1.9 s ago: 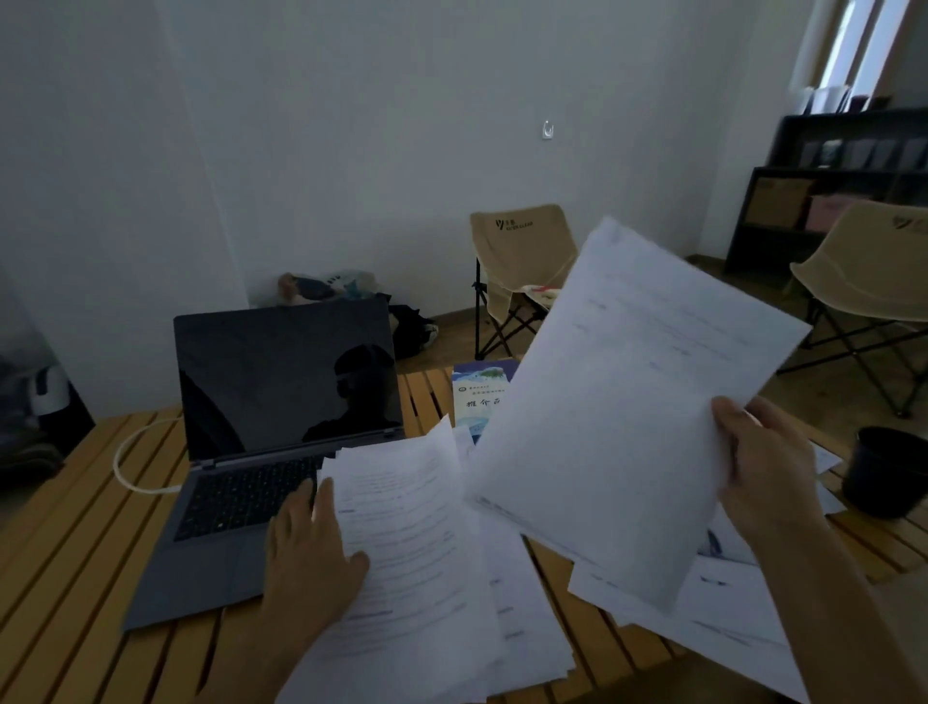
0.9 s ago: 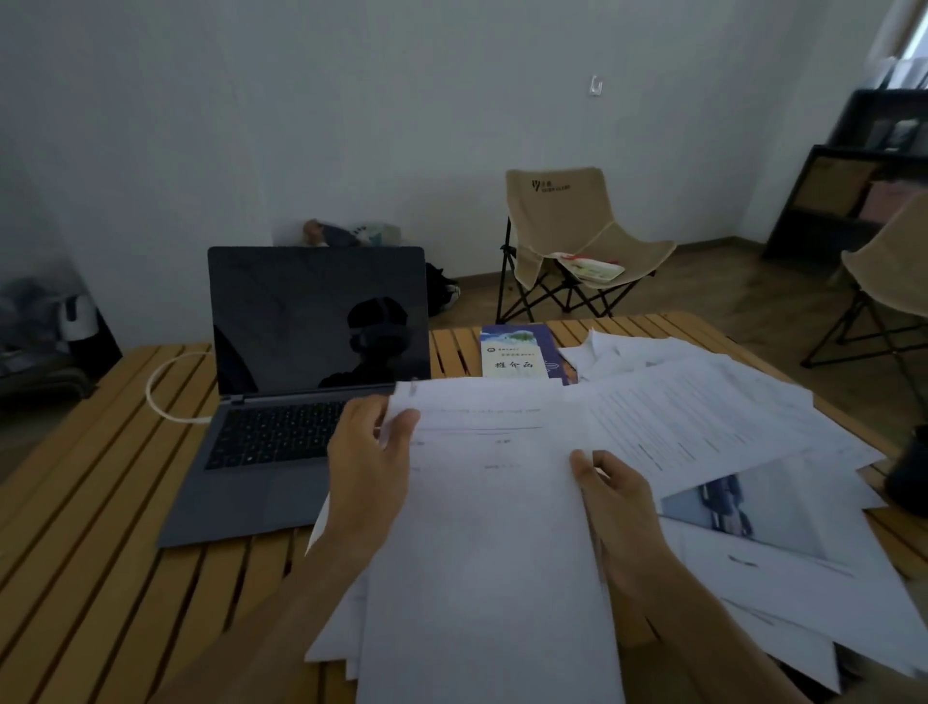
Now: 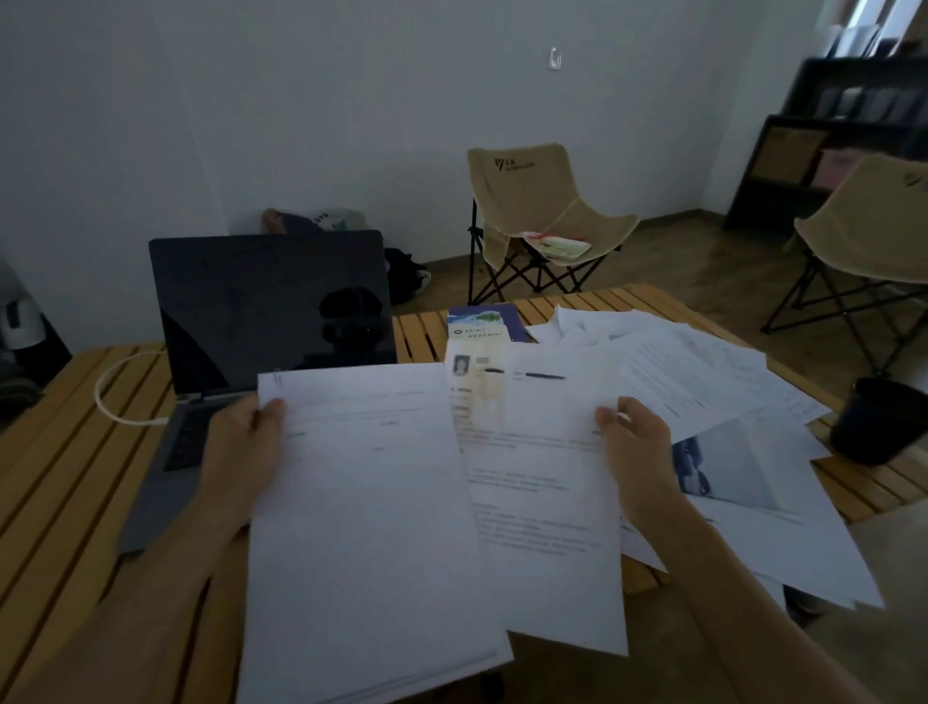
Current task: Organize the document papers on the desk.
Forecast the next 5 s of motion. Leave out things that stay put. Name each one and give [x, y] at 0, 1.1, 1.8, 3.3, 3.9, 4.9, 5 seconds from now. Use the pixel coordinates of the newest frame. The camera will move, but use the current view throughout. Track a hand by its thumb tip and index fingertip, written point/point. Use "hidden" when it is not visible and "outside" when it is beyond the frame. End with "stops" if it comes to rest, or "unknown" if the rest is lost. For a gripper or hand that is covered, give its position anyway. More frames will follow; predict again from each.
stack of printed papers: [277, 567] [277, 567] [277, 567] [277, 567] [277, 567] [414, 568] [413, 572]
paper-clipped white document: [370, 530] hidden [445, 646] hidden hidden hidden hidden
resume sheet with photo: [539, 494] [473, 499] [485, 475] [407, 348] [385, 505] [429, 525] [432, 519]
left hand: [279, 400]/[287, 422] [391, 386]/[420, 396] [401, 387]/[433, 394] [306, 320]/[282, 284] [313, 479]/[307, 481] [356, 492]/[364, 494] [365, 489]/[364, 480]
right hand: [602, 411]/[594, 423] [541, 421]/[530, 408] [572, 407]/[563, 411] [502, 282]/[494, 249] [467, 447]/[478, 416] [513, 488]/[506, 456] [517, 495]/[505, 473]

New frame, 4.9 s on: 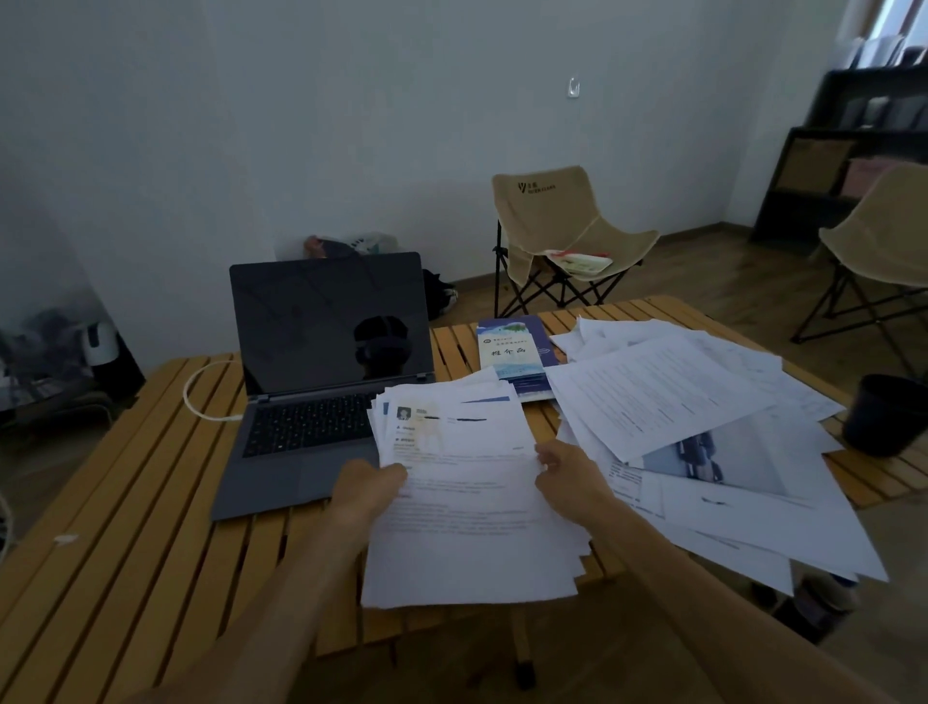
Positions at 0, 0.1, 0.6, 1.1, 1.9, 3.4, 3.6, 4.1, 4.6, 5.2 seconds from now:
stack of printed papers: [467, 496] [467, 495] [455, 435] [492, 513] [473, 477] [456, 518] [461, 475] [453, 475] [441, 467] [416, 434]
resume sheet with photo: [467, 505] [469, 499] [467, 428] [485, 498] [477, 465] [473, 521] [481, 474] [488, 481] [489, 492] [477, 449]
left hand: [405, 474]/[411, 477] [413, 471]/[411, 464] [438, 449]/[432, 414] [377, 461]/[393, 473] [357, 478]/[364, 443] [245, 345]/[276, 377] [315, 391]/[328, 398] [378, 429]/[361, 410] [384, 428]/[368, 413] [345, 381]/[318, 343]
right hand: [540, 474]/[534, 447] [544, 480]/[533, 462] [567, 471]/[568, 447] [582, 491]/[576, 479] [564, 487]/[558, 454] [557, 511]/[548, 500] [552, 522]/[550, 493] [552, 515]/[550, 489] [550, 515]/[551, 489] [555, 493]/[547, 465]

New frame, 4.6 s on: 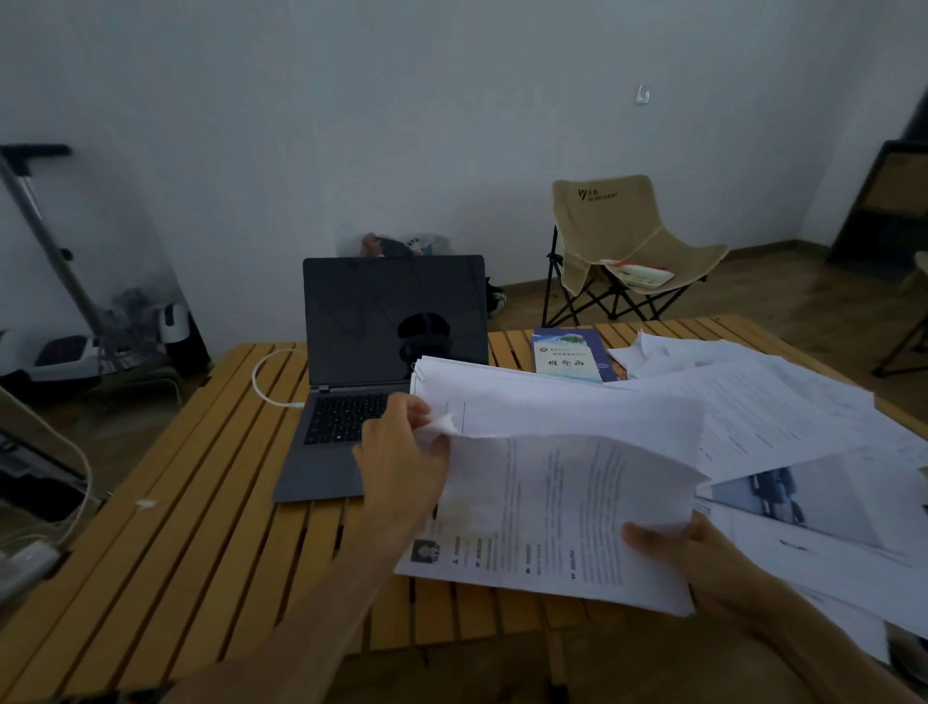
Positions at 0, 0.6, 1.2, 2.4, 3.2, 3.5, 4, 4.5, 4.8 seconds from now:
stack of printed papers: [551, 486] [546, 460] [547, 458] [542, 467] [542, 476] [543, 488] [538, 498] [511, 504] [508, 503]
resume sheet with photo: [551, 508] [557, 461] [562, 466] [547, 472] [541, 479] [539, 497] [582, 498] [499, 480] [499, 480]
left hand: [447, 430]/[432, 414] [417, 381]/[394, 342] [417, 362]/[408, 363] [399, 367]/[392, 347] [391, 378]/[398, 367] [387, 396]/[403, 383] [404, 420]/[413, 413] [415, 420]/[420, 411] [414, 419]/[415, 417]
right hand: [614, 539]/[612, 511] [628, 519]/[612, 486] [615, 524]/[611, 495] [614, 528]/[603, 499] [618, 533]/[607, 505] [626, 543]/[613, 510] [700, 510]/[704, 528] [452, 395]/[446, 382] [409, 388]/[409, 393]

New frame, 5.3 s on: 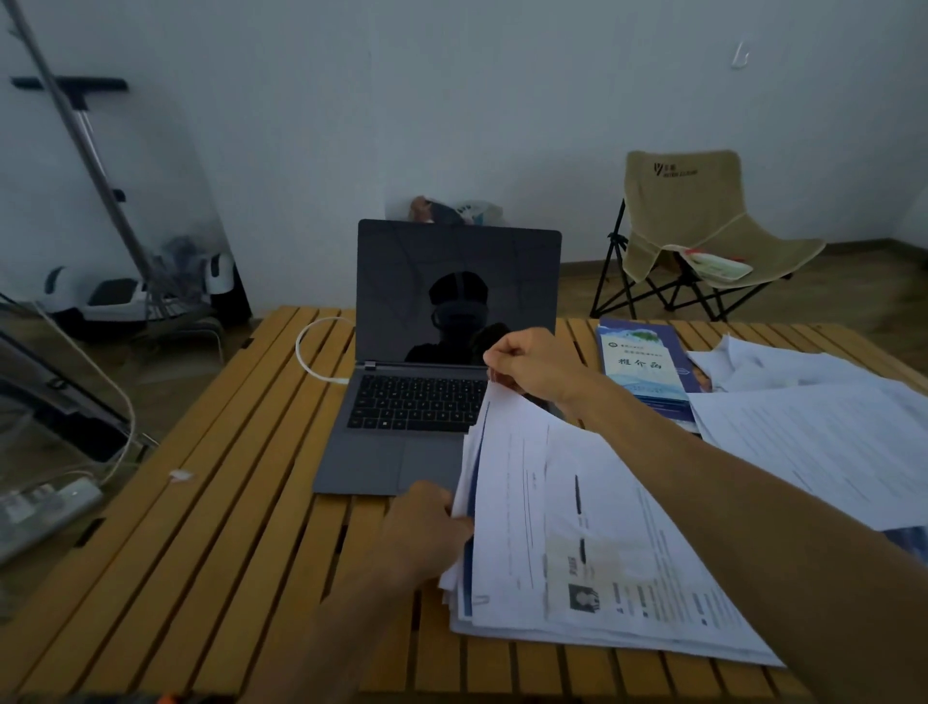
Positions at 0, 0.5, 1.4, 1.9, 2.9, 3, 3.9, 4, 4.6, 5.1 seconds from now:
stack of printed papers: [587, 534] [588, 538] [579, 559] [600, 552] [597, 553] [599, 553] [629, 566] stops
paper-clipped white document: [510, 523] [510, 529] [522, 552] [519, 545] hidden hidden hidden hidden hidden hidden
printed text sheet: hidden hidden [506, 402] [589, 205] [599, 550] [600, 546] hidden hidden hidden hidden
left hand: [477, 512]/[465, 531] [483, 511]/[480, 507] [475, 519]/[440, 466] [474, 523]/[457, 519] [492, 535]/[465, 524] [484, 521]/[464, 529] [409, 463]/[416, 449] [348, 433]/[354, 410] [470, 553]/[454, 558] [468, 594]/[458, 606]
right hand: [486, 355]/[483, 370] [497, 368]/[493, 378] [527, 339]/[528, 344] [698, 54]/[676, 84] [523, 402]/[520, 411] [591, 403]/[587, 407] [498, 541]/[493, 557] [395, 544]/[390, 556] outside/[549, 603] outside/[548, 590]

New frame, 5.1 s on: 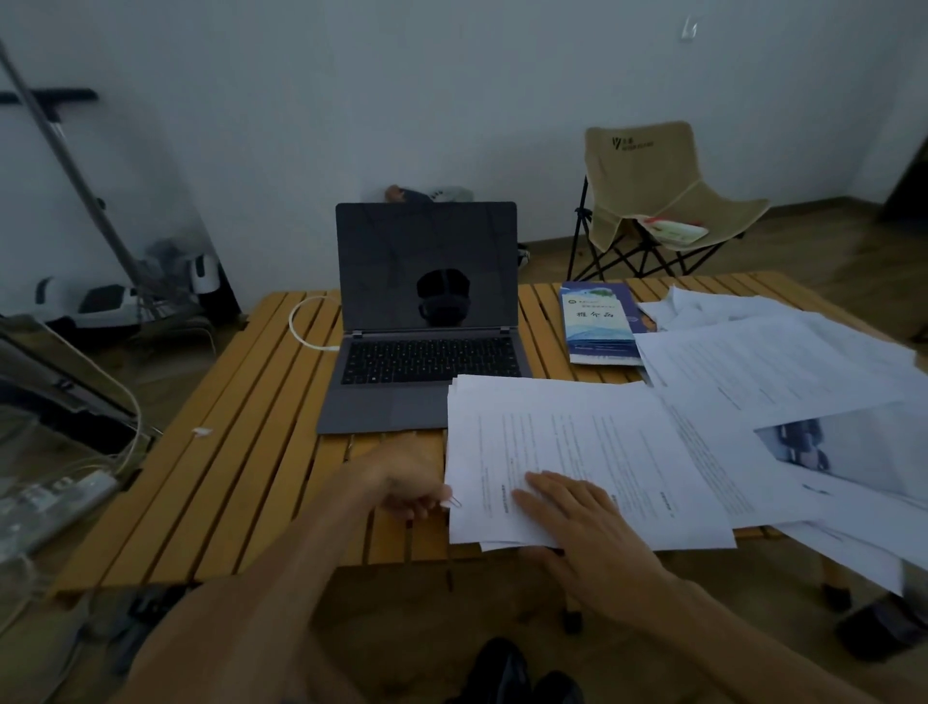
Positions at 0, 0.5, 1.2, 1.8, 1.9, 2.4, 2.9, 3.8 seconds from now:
stack of printed papers: [577, 462] [580, 457] [566, 462] [568, 458] [566, 453] [554, 452] [573, 458] [572, 415]
left hand: [449, 491]/[442, 500] [445, 491]/[447, 490] [441, 467]/[442, 476] [452, 477]/[462, 479] [447, 470]/[454, 477] [431, 430]/[422, 444] [469, 432]/[473, 446] [489, 387]/[498, 361]
right hand: [533, 547]/[513, 485] [521, 549]/[511, 514] [506, 508]/[518, 451] [509, 527]/[502, 475] [509, 518]/[498, 486] [509, 502]/[502, 496] [702, 421]/[718, 433] [682, 432]/[683, 418]

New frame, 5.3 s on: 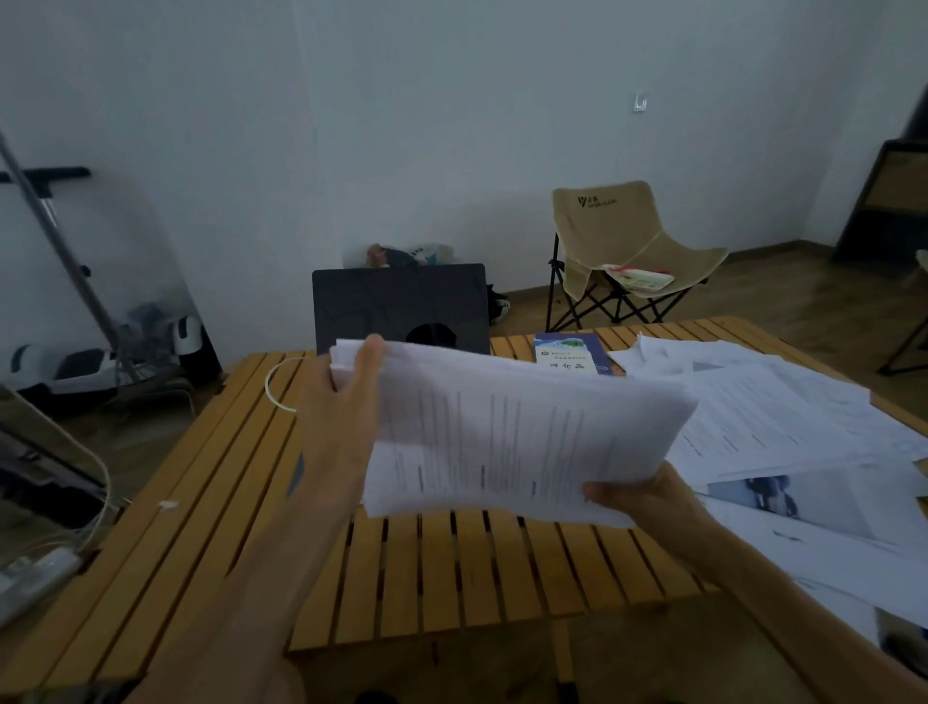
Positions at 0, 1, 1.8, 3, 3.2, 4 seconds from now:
stack of printed papers: [508, 433] [510, 467] [514, 478] [514, 487] [525, 421] [527, 469]
left hand: [376, 344]/[372, 370] [390, 358]/[401, 363] [407, 354]/[416, 358] [427, 422]/[411, 422] [423, 367]/[419, 354] [400, 362]/[411, 390]
right hand: [586, 497]/[584, 466] [591, 505]/[582, 469] [594, 510]/[585, 485] [606, 488]/[592, 458] [635, 457]/[622, 436] [605, 490]/[600, 470]

